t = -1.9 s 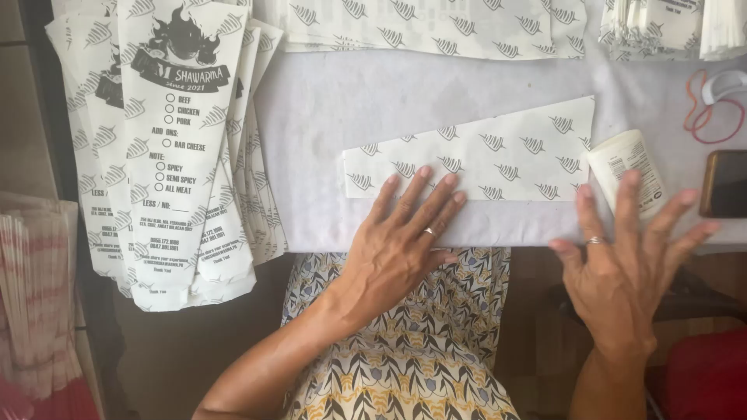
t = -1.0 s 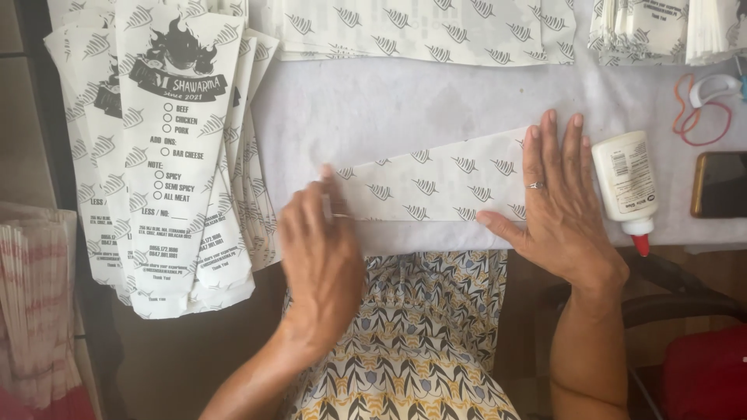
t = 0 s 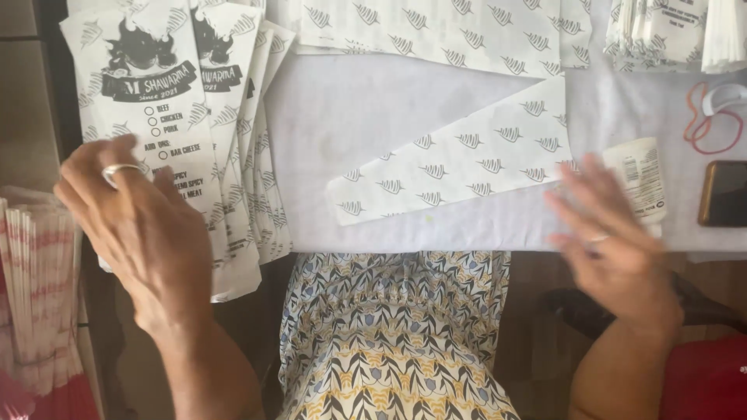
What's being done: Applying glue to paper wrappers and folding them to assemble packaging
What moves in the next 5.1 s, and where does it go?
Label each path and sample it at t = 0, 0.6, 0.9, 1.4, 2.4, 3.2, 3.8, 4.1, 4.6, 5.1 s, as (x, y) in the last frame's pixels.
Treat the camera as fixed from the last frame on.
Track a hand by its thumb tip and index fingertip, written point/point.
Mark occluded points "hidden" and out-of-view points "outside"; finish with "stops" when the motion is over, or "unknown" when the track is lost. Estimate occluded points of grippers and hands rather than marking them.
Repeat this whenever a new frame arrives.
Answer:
white glue bottle with red tip: (637, 181) (695, 210) (675, 221) (664, 199) (619, 189) (701, 199) (691, 206) (652, 200) (525, 202) (464, 196)
printed shawarma paper wrapper: (461, 157) (483, 155) (491, 155) (490, 153) (481, 158) (483, 151) (486, 159) (484, 157) (479, 157) (478, 148)
left hand: (157, 170)/(126, 140) (428, 187)/(449, 169) (425, 157)/(419, 185) (430, 145)/(420, 151) (425, 140)/(414, 150) (430, 149)/(418, 156) (428, 153)/(419, 153) (429, 152)/(419, 154) (426, 137)/(418, 152) (432, 149)/(427, 141)
right hand: (554, 233)/(551, 196) (693, 228)/(720, 242) (655, 228)/(699, 227) (649, 203)/(707, 199) (610, 195)/(697, 163) (689, 198)/(737, 182) (684, 207)/(730, 183) (644, 202)/(697, 184) (516, 212)/(556, 198) (471, 204)/(504, 179)

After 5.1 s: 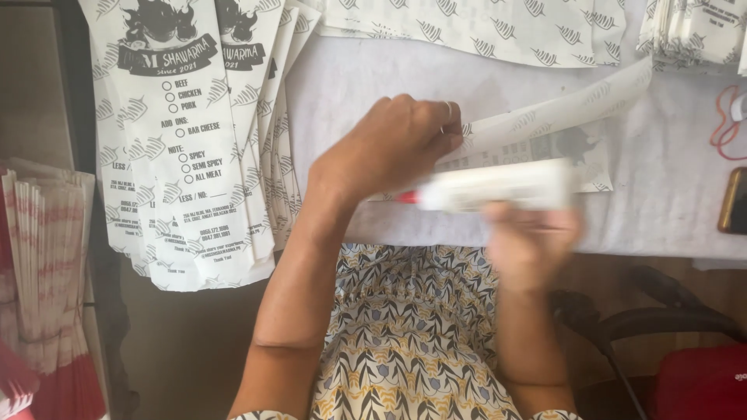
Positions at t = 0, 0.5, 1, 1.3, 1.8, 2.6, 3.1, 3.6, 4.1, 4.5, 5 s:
white glue bottle with red tip: (493, 188) (693, 171) (709, 173) (709, 173) (709, 173) (709, 173) (709, 173) (716, 195) (680, 223) (596, 201) (746, 233)
printed shawarma paper wrapper: (502, 142) (501, 153) (498, 154) (502, 153) (495, 153) (472, 200) (208, 124) (205, 134) stops
printed shawarma paper wrapper: (467, 28) (467, 28) (467, 28) (467, 28) (467, 28) (464, 3) (504, 127) (511, 135) (499, 151) (507, 152) (514, 150)
left hand: (457, 141)/(451, 133) (471, 206)/(478, 169) (425, 249)/(409, 170) (467, 209)/(450, 146) (485, 223)/(425, 131) (396, 236)/(436, 232) (172, 145)/(165, 148) (458, 149)/(485, 120) (439, 176)/(465, 162) (451, 138)/(438, 150) (453, 131)/(442, 137)
right hand: (492, 199)/(528, 175) (697, 177)/(728, 147) (565, 234)/(616, 160) (593, 203)/(615, 145) (507, 176)/(582, 87) (533, 89)/(511, 80) (594, 199)/(589, 189) (703, 218)/(719, 189) (661, 230)/(696, 225) (575, 208)/(620, 199) (731, 235)/outside

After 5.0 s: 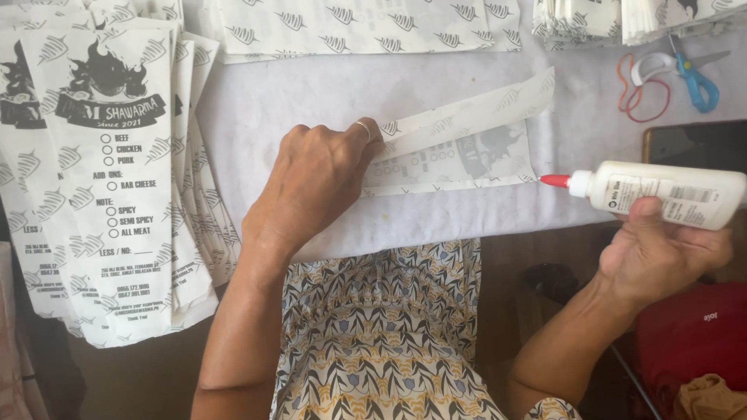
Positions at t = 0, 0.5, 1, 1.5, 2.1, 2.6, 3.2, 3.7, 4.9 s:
white glue bottle with red tip: (657, 194) (572, 185) (410, 183) (564, 152) (582, 163) (582, 163) (582, 163) (582, 163) (599, 171)
printed shawarma paper wrapper: (432, 149) (425, 151) (417, 134) (415, 151) (419, 152) (417, 153) (130, 168) (114, 187) (114, 187)
printed shawarma paper wrapper: (356, 26) (356, 26) (356, 26) (356, 26) (356, 26) (356, 26) (356, 26) (409, 143) (418, 146)
left hand: (370, 140)/(361, 148) (365, 135)/(345, 150) (365, 128)/(361, 136) (382, 163)/(362, 154) (402, 230)/(409, 176) (416, 256)/(383, 172) (104, 215)/(71, 226) (243, 205)/(260, 190) (372, 182)/(382, 166)
right hand: (648, 197)/(697, 218) (565, 192)/(604, 174) (408, 193)/(439, 176) (576, 160)/(609, 152) (404, 258)/(426, 173) (489, 228)/(528, 159) (437, 75)/(427, 17) (496, 180)/(453, 160) (618, 161)/(629, 138)

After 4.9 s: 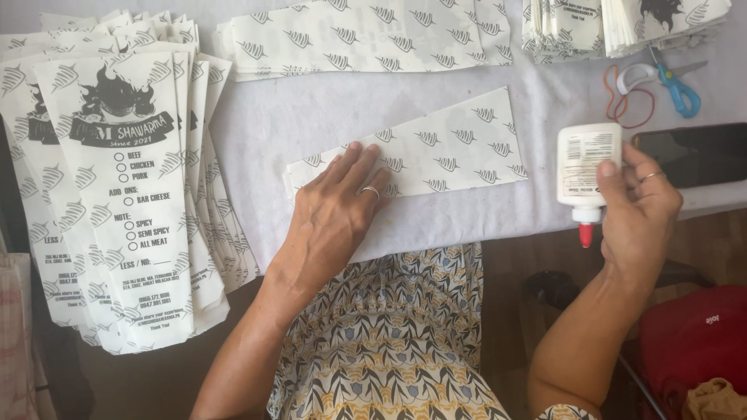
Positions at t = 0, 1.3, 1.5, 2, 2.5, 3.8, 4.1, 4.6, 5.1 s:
white glue bottle with red tip: (588, 174) (625, 177) (597, 173) (416, 187) (507, 164) (567, 166) stops
printed shawarma paper wrapper: (414, 152) (418, 152) (419, 153) (412, 142) (409, 155) (420, 155) (405, 228) (128, 201) (130, 204)
printed shawarma paper wrapper: (362, 39) (362, 39) (362, 39) (362, 39) (362, 39) (362, 39) (362, 39) (405, 134) (415, 147)
left hand: (371, 187)/(381, 172) (371, 149)/(349, 166) (370, 146)/(348, 160) (362, 135)/(361, 129) (383, 159)/(358, 171) (445, 262)/(430, 178) (346, 251)/(347, 218) (113, 220)/(43, 193) (361, 181)/(372, 153)
right hand: (606, 164)/(616, 142) (606, 180)/(668, 162) (583, 178)/(635, 159) (416, 197)/(454, 169) (529, 165)/(559, 129) (504, 185)/(520, 168) (467, 91)/(463, 50) (473, 159)/(438, 146) (568, 181)/(601, 144)

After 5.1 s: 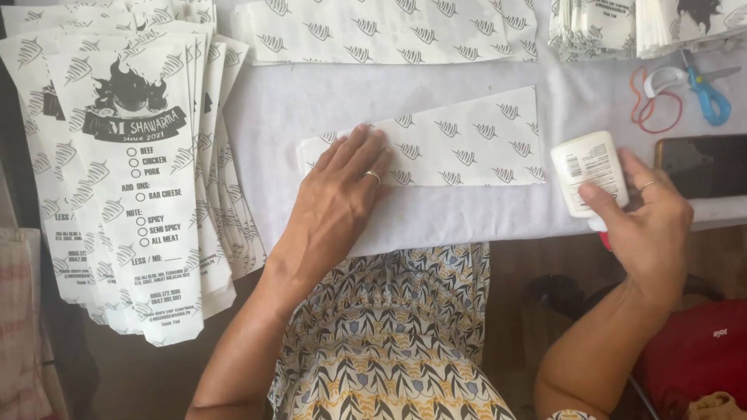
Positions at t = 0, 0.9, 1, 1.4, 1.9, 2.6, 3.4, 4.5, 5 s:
white glue bottle with red tip: (589, 178) (551, 189) (597, 191) (651, 194) (505, 185) (582, 162) (599, 167) stops
printed shawarma paper wrapper: (432, 146) (428, 152) (431, 152) (436, 148) (423, 146) (421, 156) (432, 150) (418, 153) (421, 155)
left hand: (375, 178)/(388, 150) (366, 153)/(359, 156) (367, 152)/(357, 160) (371, 148)/(359, 153) (363, 138)/(349, 153) (388, 180)/(381, 188) (376, 190)/(384, 188) (364, 223)/(375, 191) (325, 195)/(335, 183)
right hand: (586, 188)/(623, 151) (535, 192)/(591, 183) (580, 194)/(635, 192) (632, 190)/(696, 181) (497, 191)/(537, 177) (579, 170)/(621, 141) (513, 180)/(512, 181) (457, 187)/(468, 125) (462, 190)/(486, 103)

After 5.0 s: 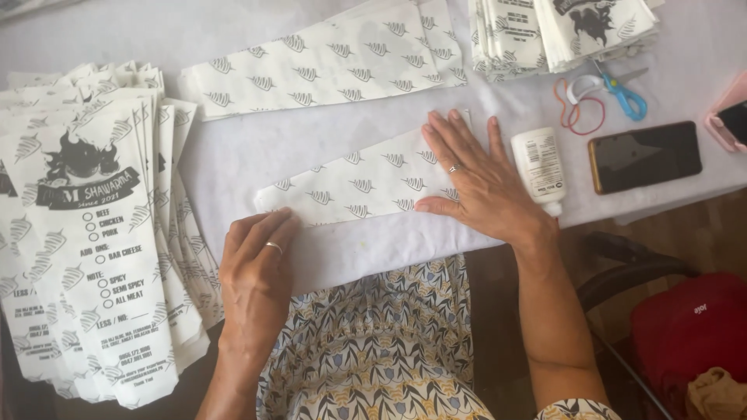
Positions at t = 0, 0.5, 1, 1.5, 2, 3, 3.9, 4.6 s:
white glue bottle with red tip: (539, 170) (539, 170) (539, 170) (539, 170) (539, 170) (539, 170) (616, 180) (543, 187)
printed shawarma paper wrapper: (371, 181) (369, 184) (368, 183) (369, 183) (374, 178) (12, 258) (72, 249) (72, 249)
printed shawarma paper wrapper: (321, 68) (321, 68) (321, 68) (321, 68) (321, 68) (353, 143) (389, 165) (393, 167)
left hand: (285, 230)/(293, 217) (275, 237)/(291, 223) (297, 214)/(299, 215) (390, 223)/(325, 161) (385, 266)/(355, 180) outside (349, 207)/(352, 194) (345, 188)/(333, 201)
right hand: (418, 208)/(425, 126) (417, 209)/(425, 128) (416, 206)/(422, 128) (414, 206)/(428, 123) (424, 259)/(438, 168) (437, 152)/(395, 139) (607, 185)/(639, 157) (543, 197)/(581, 176)

